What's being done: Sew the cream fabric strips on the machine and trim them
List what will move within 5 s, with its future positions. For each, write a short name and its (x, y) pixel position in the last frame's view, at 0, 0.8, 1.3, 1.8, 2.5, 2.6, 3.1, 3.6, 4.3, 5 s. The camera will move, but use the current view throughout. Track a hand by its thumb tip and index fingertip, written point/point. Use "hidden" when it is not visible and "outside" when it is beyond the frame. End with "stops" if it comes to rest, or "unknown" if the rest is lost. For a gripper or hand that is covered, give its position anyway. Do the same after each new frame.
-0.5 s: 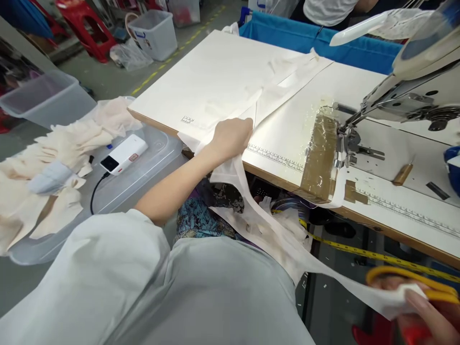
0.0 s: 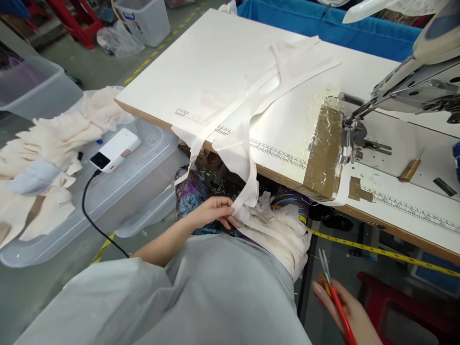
red and yellow handled scissors: (333, 292) (264, 234) (262, 233) (257, 231) (264, 231) (268, 235) (288, 249) (283, 242) (277, 240) (275, 241)
cream fabric strip: (264, 233) (243, 229) (239, 226) (236, 224) (244, 223) (244, 223) (244, 223) hidden hidden hidden
cream fabric strip: (255, 107) (249, 115) (250, 116) (250, 115) (270, 101) (270, 101) (259, 130) (263, 222) (257, 216) (256, 219)
left hand: (240, 208)/(234, 213) (232, 213)/(231, 220) (232, 213)/(230, 220) (233, 214)/(227, 222) (237, 209)/(237, 212) (234, 201)/(240, 201) (239, 216)/(235, 219) (265, 213)/(257, 219) (257, 209)/(250, 217) (260, 213)/(249, 221)
right hand: (306, 277)/(308, 285) (247, 238)/(268, 237) (248, 233)/(268, 235) (244, 229)/(263, 231) (248, 230)/(268, 234) (252, 233)/(272, 238) (270, 245)/(282, 253) (269, 243)/(281, 251) (261, 238)/(281, 246) (259, 234)/(280, 243)

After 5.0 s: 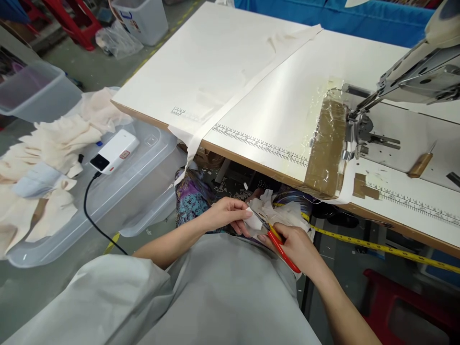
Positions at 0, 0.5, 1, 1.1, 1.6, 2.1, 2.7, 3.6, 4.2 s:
red and yellow handled scissors: (276, 241) (404, 261) (355, 307) (334, 278) (284, 232) (286, 246) (279, 242) (284, 238) (265, 243)
cream fabric strip: (254, 219) (299, 225) (275, 239) (275, 227) (264, 217) (251, 219) (247, 222) (256, 224) (244, 222)
cream fabric strip: (242, 92) (242, 92) (242, 92) (242, 92) (242, 92) (242, 92) (242, 92) (242, 92) (249, 80)
left hand: (259, 213)/(249, 221) (238, 205)/(233, 209) (227, 185)/(234, 184) (249, 201)/(250, 211) (263, 222)/(259, 210) (256, 216)/(250, 221) (253, 212)/(245, 220) (245, 212)/(245, 207) (190, 161)/(190, 171)
right hand: (260, 234)/(281, 243) (357, 239)/(359, 245) (324, 291)/(325, 293) (312, 263)/(311, 263) (263, 226)/(271, 222) (274, 247)/(286, 257) (263, 239)/(284, 245) (266, 234)/(280, 240) (251, 239)/(258, 240)

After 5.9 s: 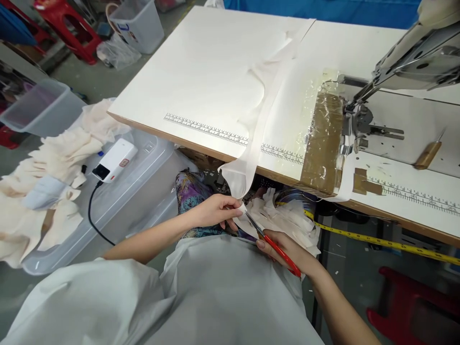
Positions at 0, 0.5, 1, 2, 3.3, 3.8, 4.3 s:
red and yellow handled scissors: (271, 243) (274, 248) (273, 248) (278, 247) (292, 291) (320, 289) (347, 287)
cream fabric strip: (263, 113) (265, 115) (265, 116) (266, 118) (274, 198) (291, 210) (266, 239)
cream fabric strip: hidden hidden hidden hidden (310, 35) (305, 58) (275, 106)
left hand: (250, 214)/(239, 218) (255, 216)/(242, 222) (256, 218)/(243, 223) (259, 220)/(247, 227) (295, 106)/(299, 93) (288, 65)/(285, 80) (241, 210)/(237, 214)
right hand: (254, 245)/(269, 252) (257, 248)/(272, 255) (255, 243)/(277, 250) (259, 243)/(284, 252) (272, 281)/(272, 289) unknown

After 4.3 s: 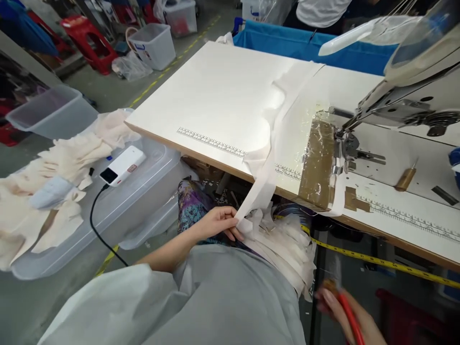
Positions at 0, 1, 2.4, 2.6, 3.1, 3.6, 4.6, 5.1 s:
red and yellow handled scissors: (342, 302) (269, 251) (284, 262) (275, 257) (271, 253) (269, 253) (274, 248) (410, 305)
cream fabric strip: (266, 249) (248, 241) (256, 240) hidden hidden hidden hidden hidden
cream fabric strip: (277, 129) (282, 135) (257, 145) (258, 141) (259, 141) (259, 141) (258, 140) (279, 237)
left hand: (244, 220)/(239, 224) (240, 225)/(238, 232) (230, 221)/(235, 222) (245, 230)/(243, 234) (244, 223)/(239, 233) (243, 222)/(237, 232) (260, 205)/(255, 205) (223, 151)/(224, 148)
right hand: (311, 284)/(310, 294) (254, 247)/(274, 252) (267, 258)/(281, 267) (259, 258)/(275, 264) (255, 255)/(273, 258) (254, 250)/(275, 256) (255, 241)/(263, 245) (360, 269)/(359, 282)

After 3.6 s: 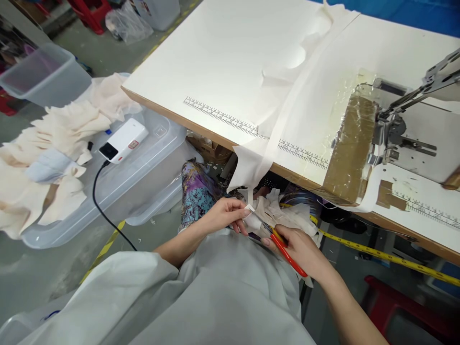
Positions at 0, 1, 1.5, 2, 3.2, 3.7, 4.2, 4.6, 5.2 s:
red and yellow handled scissors: (279, 242) (287, 239) (438, 312) hidden (269, 233) (270, 234) (273, 240) (283, 243) (279, 237)
cream fabric strip: (283, 117) (281, 117) (294, 229) (281, 248) (248, 225) (247, 225) (250, 221) (250, 221) hidden
cream fabric strip: hidden hidden (297, 63) (291, 98) (301, 107) (302, 109) (307, 96) (286, 99) (276, 101)
left hand: (255, 211)/(247, 219) (278, 194)/(271, 193) (238, 128)/(239, 125) (244, 195)/(238, 196) (245, 213)/(239, 218) (246, 214)/(239, 220) (241, 198)/(240, 186) (229, 182)/(230, 183) (251, 212)/(244, 217)
right hand: (263, 238)/(284, 245) (267, 230)/(274, 234) (383, 269)/(376, 280) unknown

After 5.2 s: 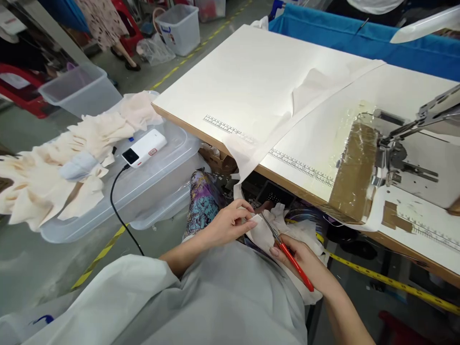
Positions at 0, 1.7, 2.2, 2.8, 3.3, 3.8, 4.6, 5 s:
red and yellow handled scissors: (285, 250) (294, 248) (312, 271) (334, 299) (282, 252) (281, 252) (284, 264) (304, 266)
cream fabric strip: (287, 125) (296, 120) (297, 249) (281, 254) (261, 240) (259, 238) (263, 236) (263, 236)
cream fabric strip: hidden hidden (330, 86) (306, 128) (309, 131) (308, 132) (310, 127) (277, 124)
left hand: (260, 222)/(251, 227) (280, 204)/(274, 201) (297, 120)/(291, 126) (258, 224)/(253, 226) (255, 224)/(250, 230) (255, 224)/(249, 231) (263, 197)/(262, 193) (235, 212)/(236, 213)
right hand: (268, 250)/(283, 257) (274, 239)/(282, 245) unknown

